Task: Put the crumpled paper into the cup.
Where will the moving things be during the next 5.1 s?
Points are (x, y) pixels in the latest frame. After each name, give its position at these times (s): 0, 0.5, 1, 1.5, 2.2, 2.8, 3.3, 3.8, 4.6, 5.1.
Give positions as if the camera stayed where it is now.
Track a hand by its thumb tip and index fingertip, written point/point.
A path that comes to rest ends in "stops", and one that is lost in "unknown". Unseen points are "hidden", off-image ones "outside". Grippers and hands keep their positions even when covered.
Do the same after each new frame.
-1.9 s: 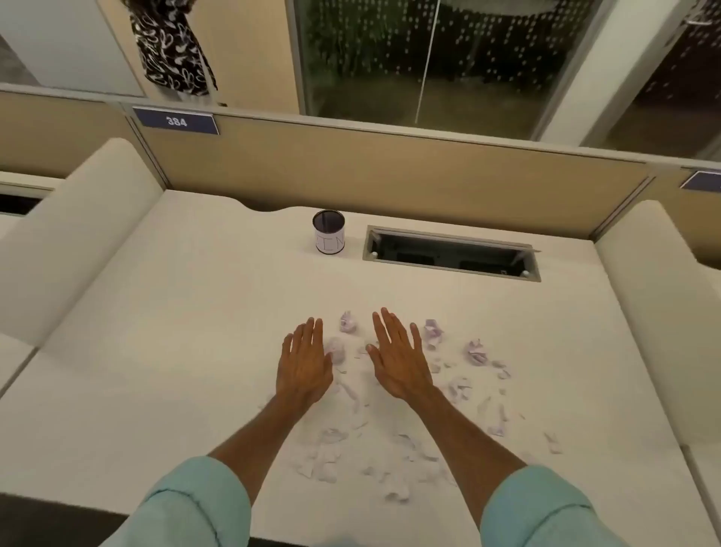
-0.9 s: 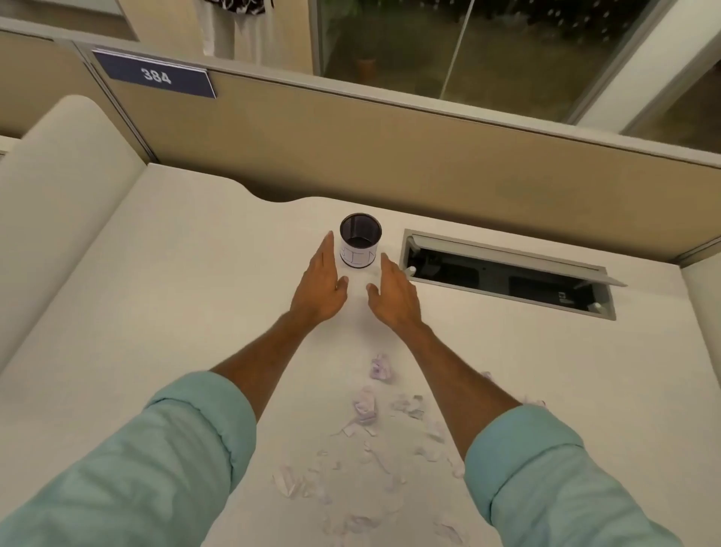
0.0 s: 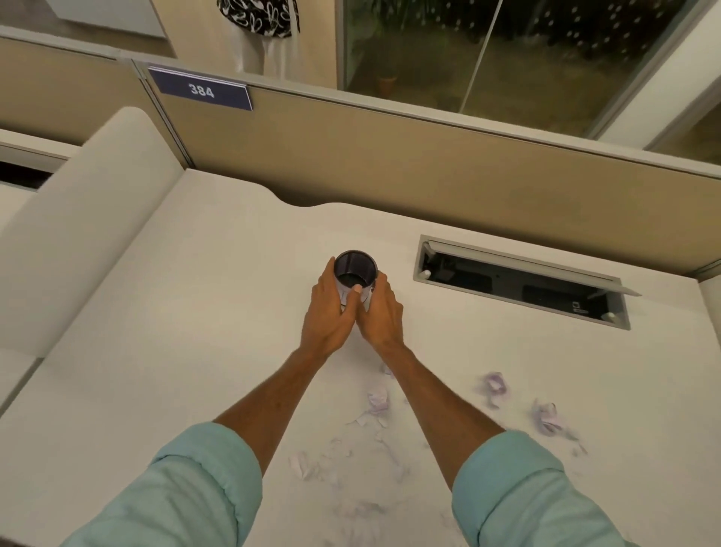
black mesh cup with white label: (355, 277) (337, 351) (335, 365) stops
crumpled paper ball: (379, 399) (379, 399) (379, 399) (379, 399) (381, 402) (333, 368) (335, 362) hidden hidden hidden
crumpled paper ball: (385, 368) (385, 368) (385, 368) (385, 368) (392, 381) (382, 365) (368, 342) (352, 335) (336, 351) (335, 360)
left hand: (357, 285)/(337, 264) (324, 364)/(315, 338) (322, 381)/(311, 352) (363, 432)/(377, 407) (376, 416)/(380, 394) (331, 382)/(328, 360) (337, 373)/(332, 356) (334, 366)/(327, 355) (305, 365)/(314, 359) (311, 364)/(325, 352)
right hand: (353, 289)/(370, 274) (340, 372)/(360, 343) (341, 388)/(358, 357) (407, 386)/(404, 352) (390, 389)/(393, 374) (380, 369)/(381, 361) (364, 348)/(365, 334) (352, 343)/(355, 324) (337, 354)/(339, 345) (347, 363)/(347, 358)

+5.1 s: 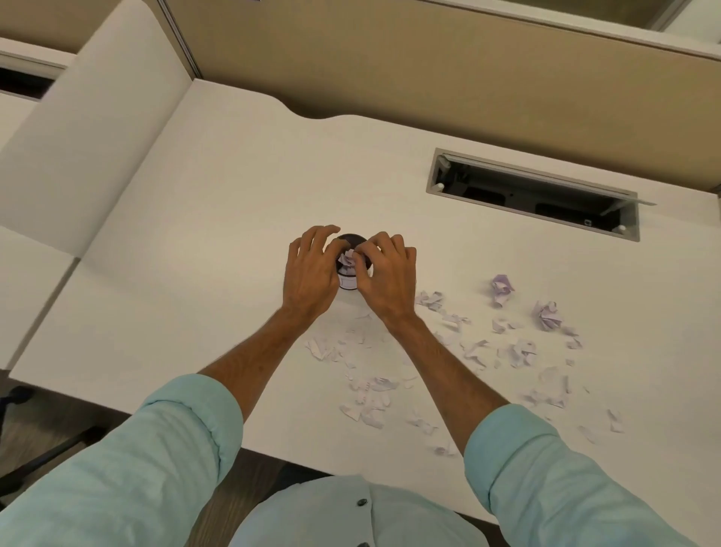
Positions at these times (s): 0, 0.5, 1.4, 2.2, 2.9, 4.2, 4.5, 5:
crumpled paper ball: (500, 289) (500, 289) (492, 293) (393, 229) (354, 259) hidden hidden hidden
crumpled paper ball: (548, 316) (548, 316) (546, 312) (434, 253) (384, 233) (346, 259) (347, 260) (354, 263)
left hand: (329, 255)/(341, 248) (434, 261)/(449, 248) (496, 296)/(506, 279) (393, 229)/(395, 222) (347, 262)/(348, 260) (331, 254)/(336, 256) (337, 256)/(335, 260) (333, 253)/(346, 231)
right hand: (362, 255)/(362, 252) (478, 289)/(479, 262) (557, 327)/(551, 308) (432, 263)/(428, 242) (377, 238)/(388, 225) (356, 257)/(360, 257) (350, 257)/(357, 257) (395, 261)/(382, 243)

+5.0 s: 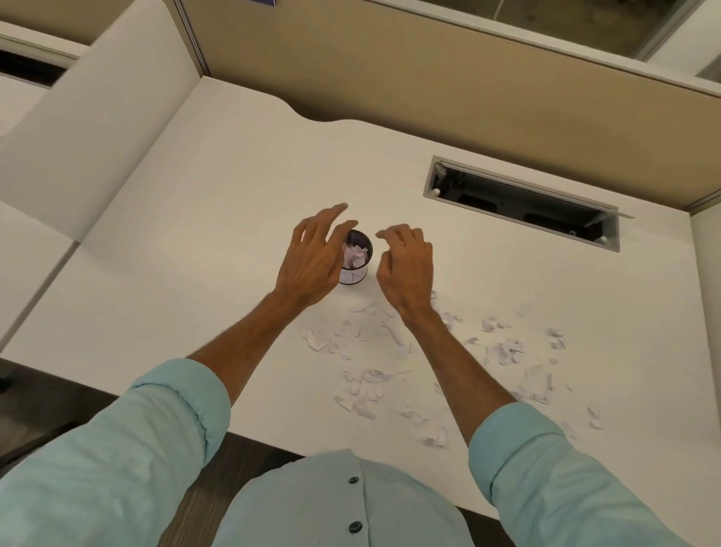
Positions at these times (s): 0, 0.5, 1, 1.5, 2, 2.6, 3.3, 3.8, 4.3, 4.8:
bunch of paper scraps: hidden (418, 314) (415, 334) (400, 337) (386, 335) (385, 328) (357, 233) (352, 242) (350, 248) (350, 248)
left hand: (335, 245)/(349, 225) (400, 340)/(402, 295) (405, 343)/(415, 299) (387, 343)/(395, 315) (357, 356)/(339, 315) (364, 322)/(372, 314) (344, 237)/(351, 226) (328, 243)/(348, 225) (325, 247)/(341, 227) (351, 275)/(341, 221)
right hand: (394, 256)/(382, 239) (441, 328)/(430, 293) (465, 329)/(456, 310) (423, 340)/(414, 328) (387, 365)/(400, 320) (401, 326)/(398, 322) (366, 240)/(365, 236) (377, 247)/(359, 227) (376, 241)/(353, 230) (371, 243)/(352, 222)

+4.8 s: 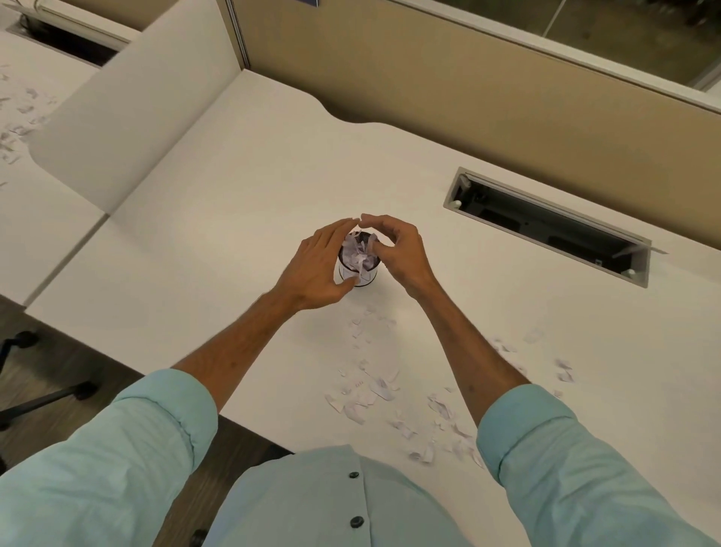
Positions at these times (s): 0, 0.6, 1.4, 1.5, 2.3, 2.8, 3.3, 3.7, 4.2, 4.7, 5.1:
left hand: (356, 278)/(353, 222) (331, 250)/(351, 238) (344, 250)/(354, 255) (340, 244)/(355, 246) (345, 280)/(334, 245) (337, 256)/(339, 251) (349, 254)/(356, 251) (358, 307)/(364, 306) (361, 365)/(361, 331) (354, 423)/(333, 347) (356, 426)/(338, 348)
right hand: (380, 248)/(364, 225) (364, 245)/(368, 242) (352, 270)/(356, 262) (342, 278)/(351, 261) (377, 258)/(375, 253) (369, 267)/(365, 269) (391, 263)/(374, 254) (422, 309)/(408, 297) (387, 356)/(370, 334) (390, 379)/(395, 363) (416, 474)/(413, 376)

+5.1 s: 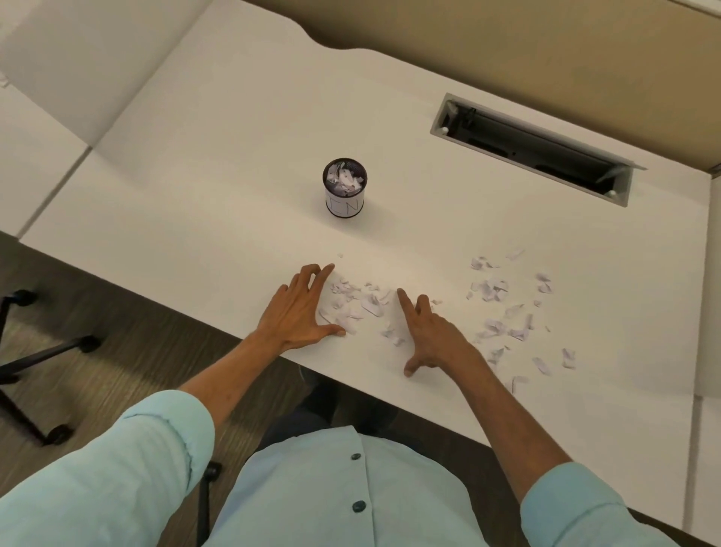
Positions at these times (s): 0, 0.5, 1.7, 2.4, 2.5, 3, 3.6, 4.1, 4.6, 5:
bunch of paper scraps: (360, 303) (362, 290) (360, 255) (350, 168) (346, 169) (340, 172) (345, 171) (344, 171) (345, 176) (345, 178)
left hand: (348, 332)/(329, 264) (352, 301)/(337, 244) (338, 249)/(341, 248) (337, 167)/(339, 165) (336, 166)/(342, 161) (326, 152)/(335, 146) (323, 185)/(339, 176) (332, 187)/(341, 171) (338, 187)/(342, 183) (328, 182)/(335, 174)
right hand: (405, 375)/(401, 290) (375, 313)/(382, 266) (373, 258)/(376, 257) (358, 175)/(365, 174) (355, 172)/(363, 173) (367, 172)/(357, 155) (374, 174)/(360, 174) (369, 204)/(356, 171) (359, 204)/(344, 176) (389, 188)/(364, 162)

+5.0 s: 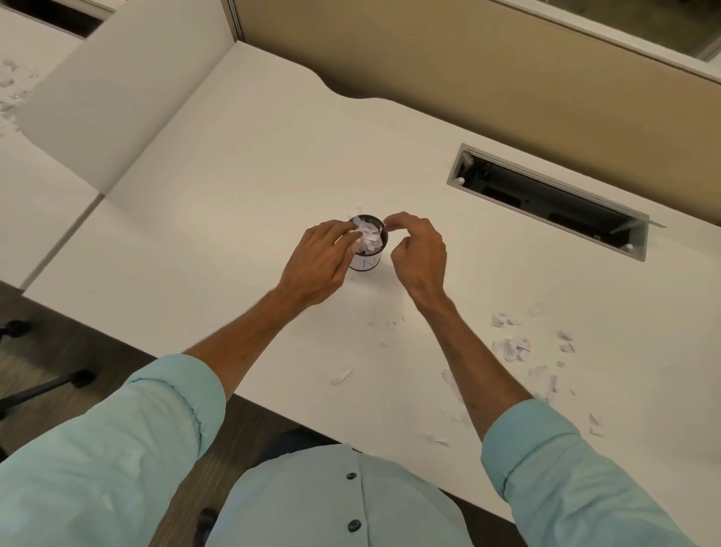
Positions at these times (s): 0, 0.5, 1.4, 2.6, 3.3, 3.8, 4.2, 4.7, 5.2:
bunch of paper scraps: hidden hidden hidden (467, 398) (488, 406) (489, 393) (483, 372) (476, 372) (471, 363)
left hand: (350, 244)/(356, 233) (342, 355)/(336, 333) (383, 319)/(384, 310) (450, 370)/(456, 333) (456, 457)/(486, 393) (474, 406)/(486, 339) (471, 383)/(482, 331) (459, 401)/(475, 339) (457, 361)/(461, 346)
right hand: (413, 252)/(388, 225) (375, 313)/(351, 283) (436, 308)/(428, 300) (474, 364)/(464, 348) (556, 455)/(570, 454) (487, 417)/(518, 390) (510, 379)/(523, 365) (473, 393)/(506, 348) (475, 374)/(478, 356)

